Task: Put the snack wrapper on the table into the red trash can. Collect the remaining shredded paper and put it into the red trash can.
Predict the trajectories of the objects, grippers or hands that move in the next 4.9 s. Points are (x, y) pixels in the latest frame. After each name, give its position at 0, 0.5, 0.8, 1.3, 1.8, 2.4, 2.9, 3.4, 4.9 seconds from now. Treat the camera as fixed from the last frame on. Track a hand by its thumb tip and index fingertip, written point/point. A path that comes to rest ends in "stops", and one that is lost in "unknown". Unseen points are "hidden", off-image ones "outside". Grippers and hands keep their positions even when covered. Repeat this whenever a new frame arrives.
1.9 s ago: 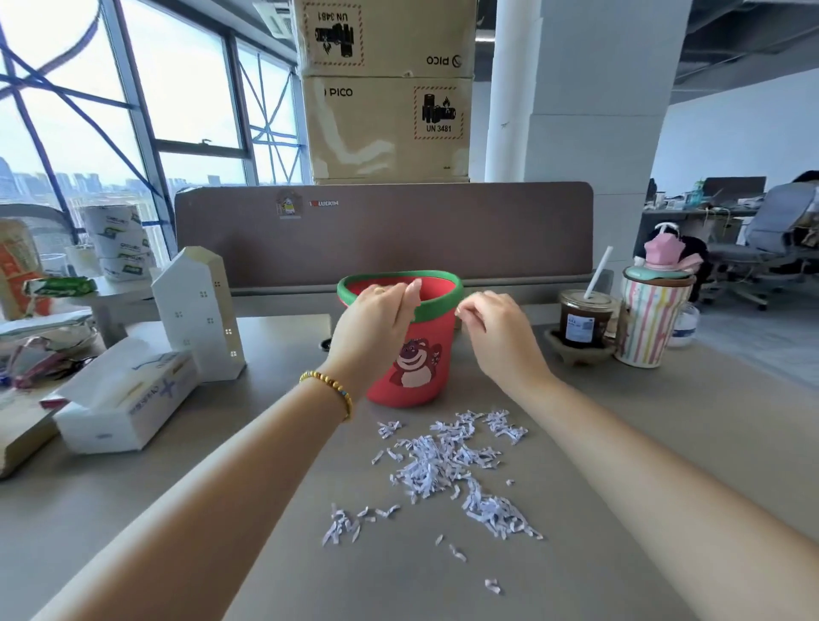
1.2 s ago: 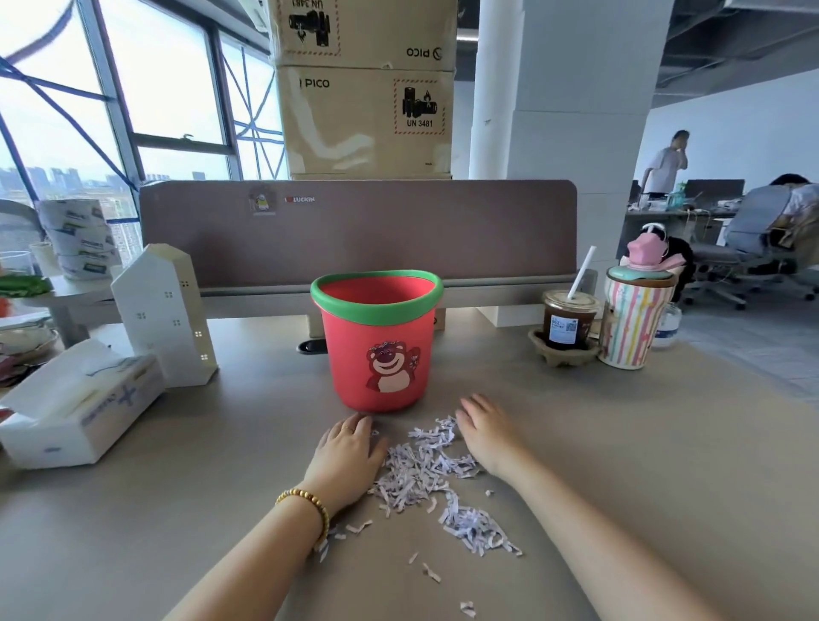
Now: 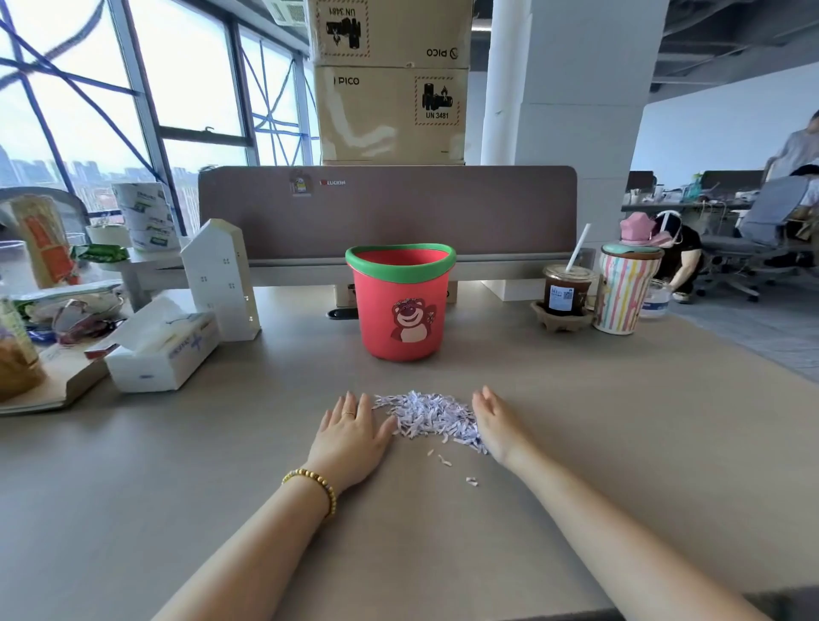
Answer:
shredded white paper: (429, 417) (422, 416) (420, 417) (428, 412) (430, 407) (428, 401) (428, 281) (420, 226) (419, 416)
left hand: (393, 415)/(367, 390) (386, 389)/(380, 373) (393, 405)/(387, 383) (419, 426)/(416, 388) (418, 408)/(415, 409) (413, 362)/(404, 376) (397, 270)/(391, 286) (394, 228)/(389, 230) (381, 380)/(391, 357)
right hand: (476, 397)/(481, 405) (439, 430)/(450, 389) (423, 447)/(442, 391) (432, 421)/(436, 385) (445, 411)/(442, 414) (443, 371)/(458, 389) (434, 279)/(434, 295) (419, 222)/(433, 241) (476, 386)/(458, 374)

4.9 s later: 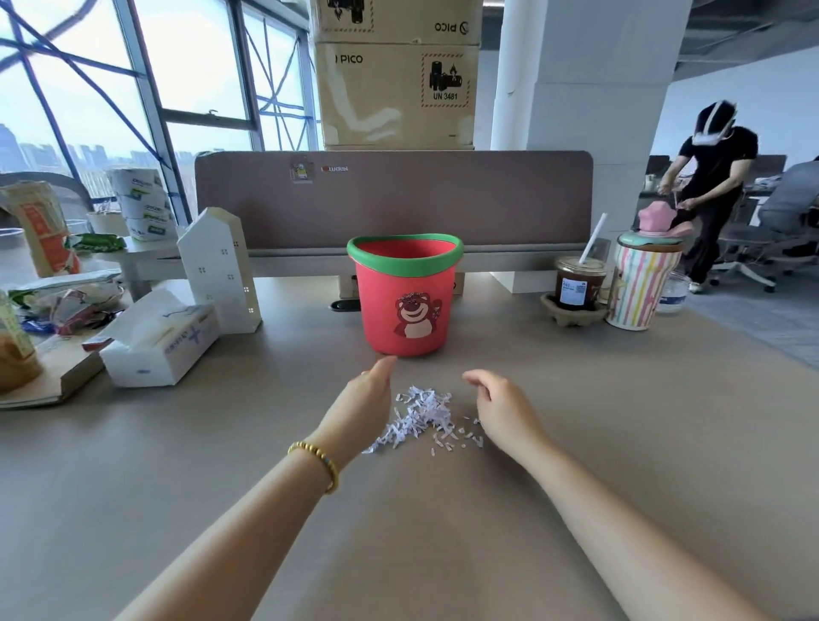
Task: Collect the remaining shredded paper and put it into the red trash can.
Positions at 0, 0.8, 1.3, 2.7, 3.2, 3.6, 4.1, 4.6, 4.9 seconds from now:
shredded white paper: (422, 417) (441, 420) (435, 418) (438, 412) (442, 363) (427, 259) (418, 249) (429, 418) (429, 418)
left hand: (383, 380)/(394, 355) (420, 402)/(416, 376) (448, 444)/(410, 389) (413, 399)/(416, 396) (411, 360)/(411, 352) (406, 254)/(405, 258) (394, 230)/(404, 234) (401, 234)/(405, 242) (395, 319)/(396, 325)
right hand: (483, 387)/(464, 373) (455, 389)/(446, 369) (461, 429)/(465, 397) (456, 396)/(449, 395) (453, 361)/(448, 363) (444, 257)/(439, 261) (427, 227)/(419, 233) (435, 227)/(431, 237) (453, 325)/(439, 329)

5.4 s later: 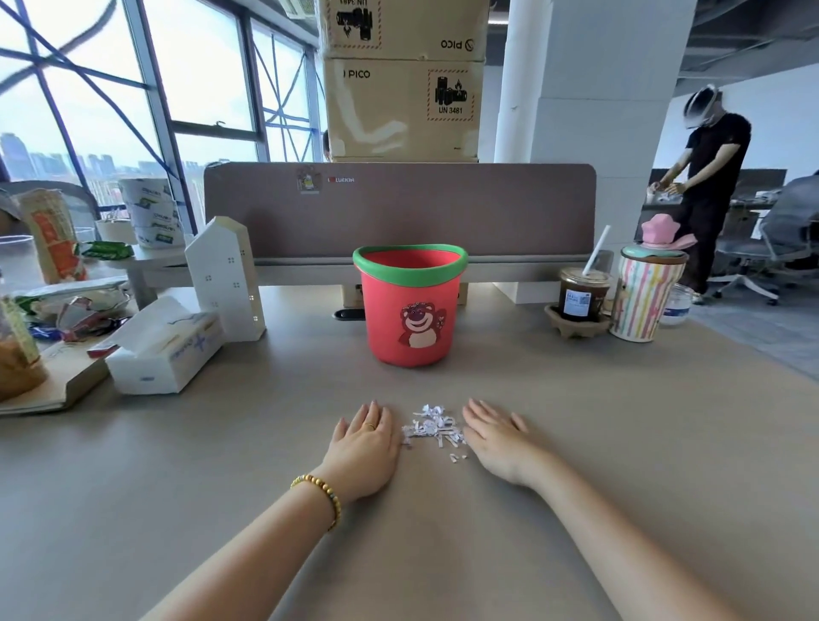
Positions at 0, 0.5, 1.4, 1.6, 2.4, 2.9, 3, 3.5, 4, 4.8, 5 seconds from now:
shredded white paper: (434, 428) (438, 429) (445, 431) (441, 429) (439, 396) (431, 253) (430, 235) (445, 435) stops
left hand: (397, 429)/(386, 403) (408, 413)/(404, 391) (433, 421)/(441, 410) (431, 421)/(436, 416) (424, 385)/(423, 386) (414, 241)/(415, 249) (416, 227)/(415, 234) (399, 240)/(409, 251) (408, 364)/(416, 357) (416, 416)/(405, 387) (383, 415)/(367, 393)
right hand: (467, 423)/(462, 401) (485, 439)/(473, 412) (441, 438)/(439, 408) (441, 426)/(438, 410) (458, 400)/(461, 408) (446, 257)/(446, 263) (442, 233)/(442, 239) (442, 244)/(430, 242) (474, 377)/(457, 366) (460, 428)/(457, 398) (476, 420)/(470, 392)

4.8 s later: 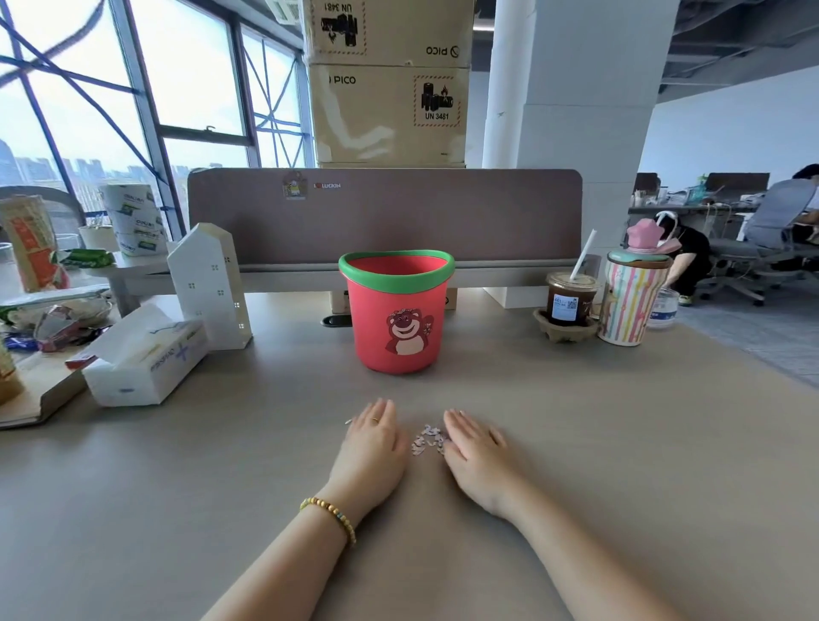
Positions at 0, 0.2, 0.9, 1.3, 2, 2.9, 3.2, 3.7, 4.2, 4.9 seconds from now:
shredded white paper: (429, 440) (431, 441) (432, 438) (429, 428) (430, 434) (423, 315) (409, 247) (451, 441) stops
left hand: (402, 425)/(392, 395) (369, 425)/(353, 401) (423, 446)/(412, 412) (426, 438)/(424, 411) (424, 428)/(424, 428) (398, 301)/(401, 304) (391, 246)/(393, 250) (383, 254)/(388, 268) (402, 256)/(406, 264) (403, 414)/(411, 414)
right hand: (446, 436)/(444, 406) (463, 429)/(457, 399) (446, 447)/(442, 416) (429, 437)/(429, 410) (432, 429)/(434, 429) (438, 325)/(441, 332) (422, 244)/(422, 250) (427, 252)/(412, 260) (445, 270)/(433, 278) (462, 431)/(447, 426)

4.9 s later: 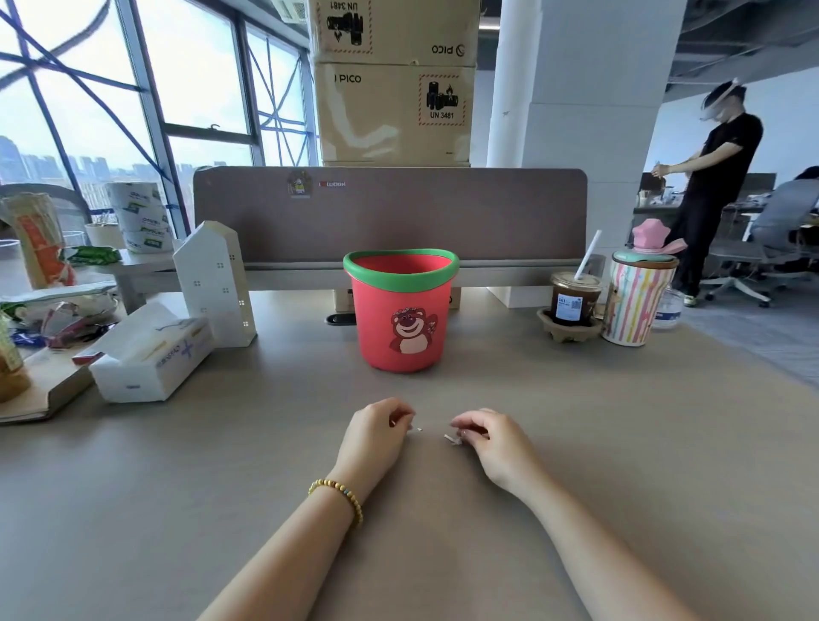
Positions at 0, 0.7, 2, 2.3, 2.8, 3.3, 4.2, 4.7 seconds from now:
shredded white paper: (452, 438) (449, 443) (455, 443) (467, 432) (457, 442) (458, 446) (435, 377) (437, 383)
left hand: (407, 413)/(414, 413) (420, 429)/(418, 429) (417, 433)/(414, 434) (408, 420)/(408, 424) (439, 430)/(455, 421) (449, 435)/(451, 433) (426, 377)/(427, 379) (427, 381)/(428, 383)
right hand: (466, 430)/(450, 424) (447, 431)/(453, 431) (460, 433)/(463, 437) (476, 416)/(481, 425) (472, 435)/(467, 433) (474, 432)/(476, 434) (482, 404)/(482, 409) (474, 435)/(478, 436)

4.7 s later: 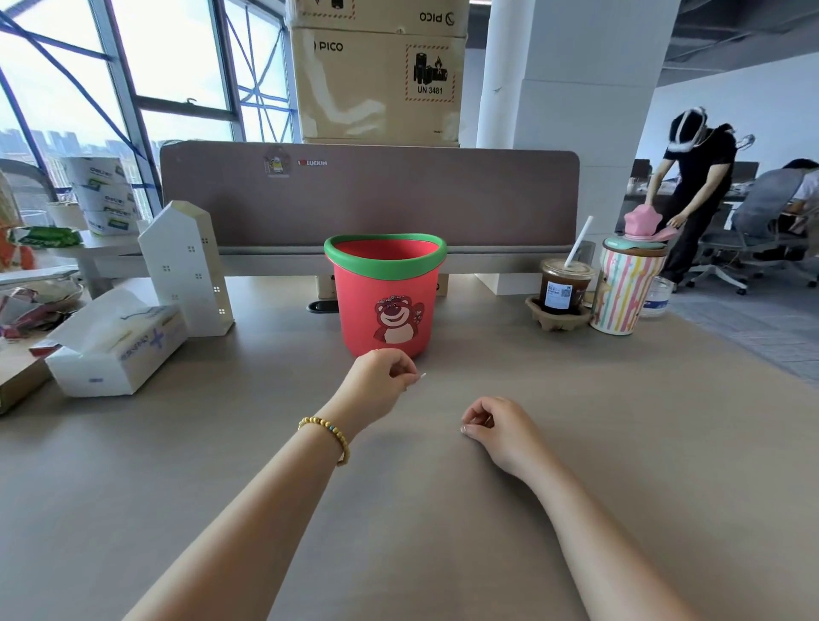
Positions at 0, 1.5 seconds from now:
shredded white paper: (422, 375) (387, 253)
left hand: (412, 373)/(413, 376) (363, 237)/(373, 239)
right hand: (461, 429)/(465, 430) (410, 242)/(393, 244)

